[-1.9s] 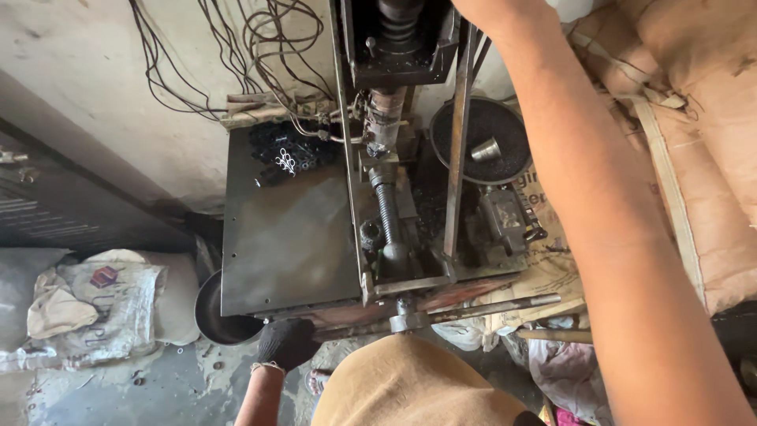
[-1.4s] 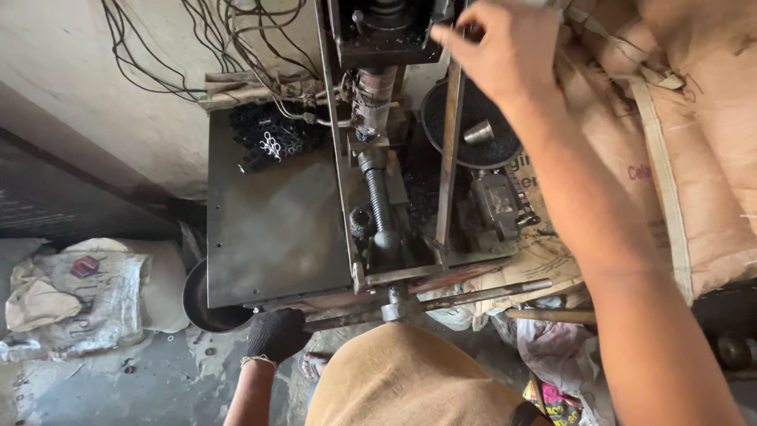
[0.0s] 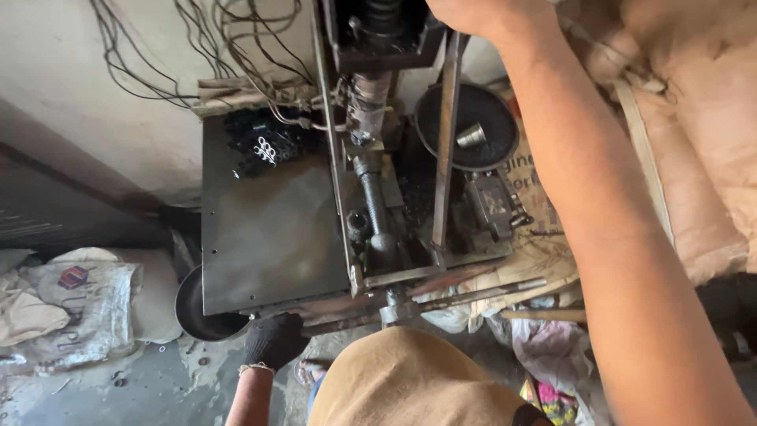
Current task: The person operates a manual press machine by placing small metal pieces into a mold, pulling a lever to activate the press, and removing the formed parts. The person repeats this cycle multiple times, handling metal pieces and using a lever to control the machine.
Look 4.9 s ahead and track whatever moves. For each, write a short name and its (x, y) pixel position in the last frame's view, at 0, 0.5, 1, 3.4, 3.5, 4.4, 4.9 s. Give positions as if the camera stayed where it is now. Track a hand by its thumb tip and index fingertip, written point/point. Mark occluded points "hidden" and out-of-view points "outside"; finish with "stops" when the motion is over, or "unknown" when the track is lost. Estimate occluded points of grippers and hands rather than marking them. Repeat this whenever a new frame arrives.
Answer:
small steel cup: (471, 136) (478, 130) (442, 109) hidden hidden (486, 141) (486, 141)
vise screw with long steel handle bar: (400, 311) (397, 322) (397, 330) (410, 309) (406, 309) (410, 326) (405, 309)
black-handled control lever: (520, 220) (520, 220) (520, 220) (520, 220) (520, 220) (514, 185) (510, 173)
left hand: (306, 337)/(296, 333) (307, 336)/(299, 336) (310, 341)/(299, 342) (316, 336)/(308, 330) (314, 337)/(306, 330) (313, 323)/(305, 323) (313, 331)/(306, 331)

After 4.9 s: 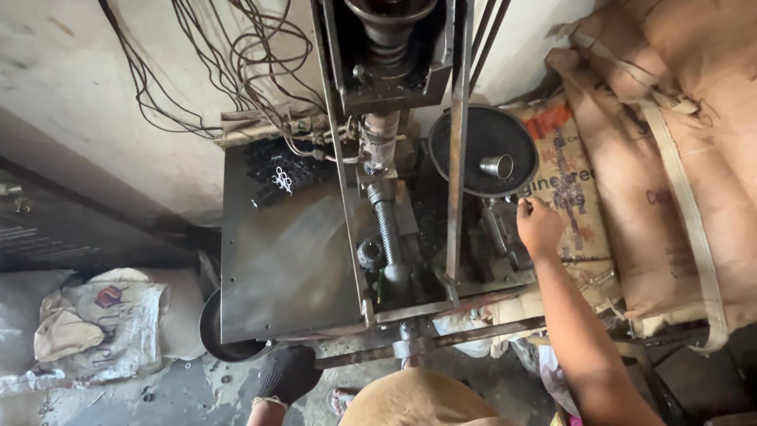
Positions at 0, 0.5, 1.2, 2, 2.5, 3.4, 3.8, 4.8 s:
vise screw with long steel handle bar: (414, 347) (415, 357) (419, 345) (426, 354) (429, 359) (426, 351) (420, 344) (433, 351)
black-handled control lever: (525, 207) (529, 210) (533, 215) (549, 268) hidden hidden hidden (527, 254)
left hand: (318, 367)/(311, 367) (312, 376)/(302, 376) (319, 367)/(315, 361) (313, 378)/(302, 377) (314, 383)/(304, 382) (313, 375)/(304, 375) (310, 370)/(297, 371) (350, 378)/(347, 361)
right hand: (523, 200)/(526, 201) (531, 204)/(535, 204) (527, 202)/(533, 206) (558, 267)/(554, 260) (415, 186)/(415, 168) unknown

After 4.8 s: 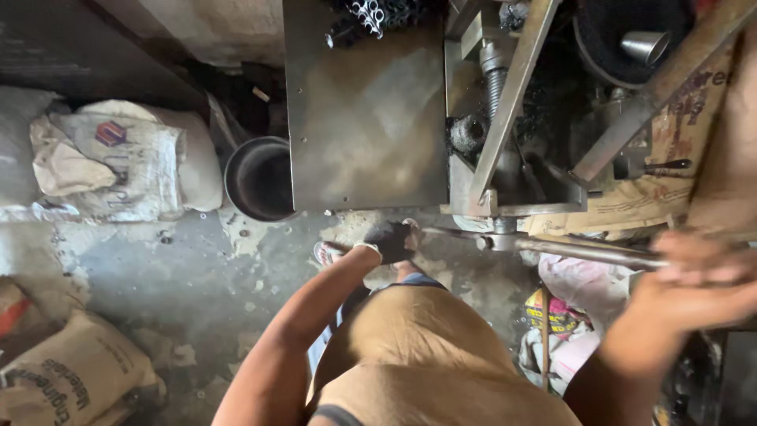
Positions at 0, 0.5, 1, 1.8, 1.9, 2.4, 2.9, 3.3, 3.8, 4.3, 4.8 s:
vise screw with long steel handle bar: (520, 243) (549, 240) (551, 241) (550, 248) stops
brass mold half with pins: hidden hidden hidden (482, 39) (479, 41) (421, 63) (355, 135) (363, 128) (381, 134) (352, 141) (331, 158)
brass mold half with ring cavities: hidden hidden hidden hidden hidden (421, 75) (368, 131) (375, 132) (392, 153) (379, 135) (379, 135)
thin metal pick: hidden hidden hidden hidden hidden hidden (517, 146) (512, 152) (514, 138) (509, 136) (359, 137)
left hand: (411, 250)/(406, 234) (377, 208)/(380, 197) (378, 209)/(381, 200) (483, 43)/(452, 18) (487, 41)/(452, 21) (410, 77)/(400, 43) (371, 163)/(340, 106) (371, 116)/(368, 95) (390, 171)/(400, 106) (359, 175)/(347, 103) (345, 190)/(324, 121)
right hand: (733, 267)/(689, 257) (409, 240)/(413, 237) (667, 219)/(651, 221) (519, 51)/(513, 61) (518, 58)/(511, 64) (549, 90)/(541, 84) (507, 163)/(513, 160) (510, 162)/(514, 165) (515, 153)/(518, 157) (512, 154)/(517, 150) (350, 152)/(356, 151)

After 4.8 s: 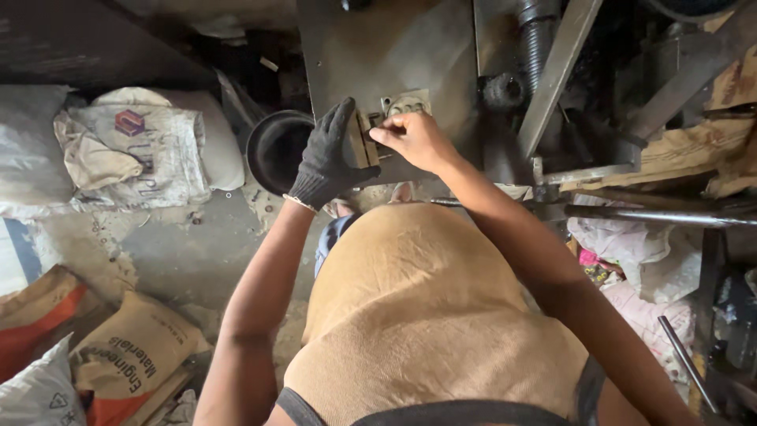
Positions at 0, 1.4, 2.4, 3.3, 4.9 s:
vise screw with long steel handle bar: (585, 212) (585, 212) (585, 212) (585, 212) (642, 229)
brass mold half with pins: (358, 138) (370, 145) (391, 122) (480, 4) hidden
brass mold half with ring cavities: (409, 109) (409, 124) (424, 124) (494, 7) hidden
thin metal pick: (386, 111) hidden hidden (555, 116) hidden
left hand: (375, 171)/(348, 99) (383, 181)/(352, 117) (383, 160)/(377, 99) (477, 32)/outside (424, 124)/(425, 104)
right hand: (377, 130)/(383, 127) (439, 151)/(417, 100) (429, 137)/(435, 94) (561, 137)/(567, 129) (696, 243)/(712, 228)

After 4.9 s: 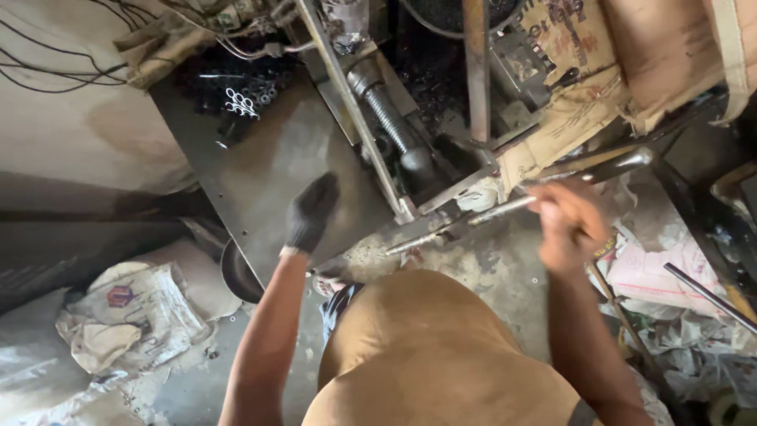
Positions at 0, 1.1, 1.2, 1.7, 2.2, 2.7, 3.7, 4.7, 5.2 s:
vise screw with long steel handle bar: (515, 205) (506, 194) (499, 196) (506, 214) (458, 224) (456, 215) (443, 233) (450, 227) (455, 227)
black-handled control lever: (561, 72) (561, 72) (561, 72) (561, 72) (561, 72) (561, 72) (511, 52) (510, 48) (514, 44)
left hand: (335, 194)/(330, 178) (348, 269)/(351, 241) (390, 271)/(387, 238) (405, 276)/(393, 273) (366, 284)/(344, 282) (376, 271)/(365, 275) (400, 271)/(400, 265) (414, 259)/(403, 267) (418, 258)/(404, 268)
right hand: (545, 202)/(549, 184) (569, 164)/(569, 169) (626, 125)/(625, 131) (632, 118)/(623, 125) (569, 125)/(562, 134) (578, 118)/(563, 118) (503, 49)/(500, 48) (502, 47)/(497, 42) (506, 42)/(502, 37)

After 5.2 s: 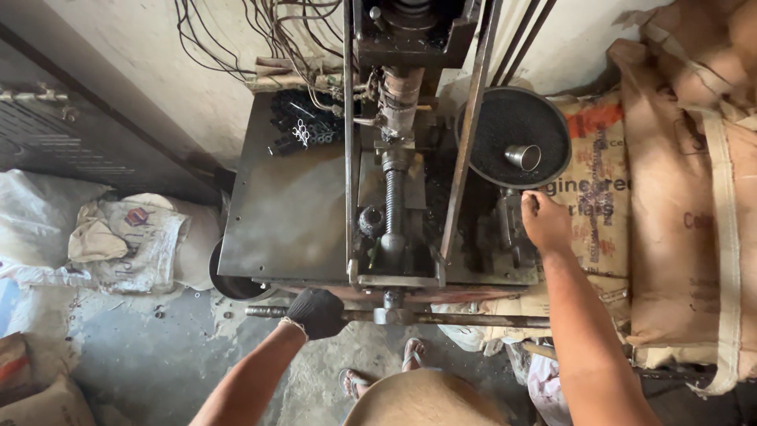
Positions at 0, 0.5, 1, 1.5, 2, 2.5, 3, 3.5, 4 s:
vise screw with long steel handle bar: (395, 316) (394, 316) (395, 315) (397, 314) (400, 320) (401, 308) (404, 310) (408, 308) (414, 317)
black-handled control lever: (532, 202) (533, 202) (536, 204) (535, 201) (555, 202) (550, 248) (557, 258) (563, 253) (564, 244)
left hand: (346, 318)/(330, 319) (344, 317)/(330, 319) (344, 317)/(332, 317) (351, 319)/(334, 318) (346, 321)/(338, 321) (348, 318)/(340, 313) (348, 311)/(344, 307) (303, 305)/(294, 303) (307, 312)/(295, 311)
right hand: (525, 196)/(527, 193) (526, 196)/(528, 192) (529, 196)/(530, 191) (534, 195)/(529, 190) (560, 194)/(554, 183) (544, 241)/(546, 241) (562, 250)/(558, 240) (572, 256)/(566, 240) (440, 137)/(438, 131)

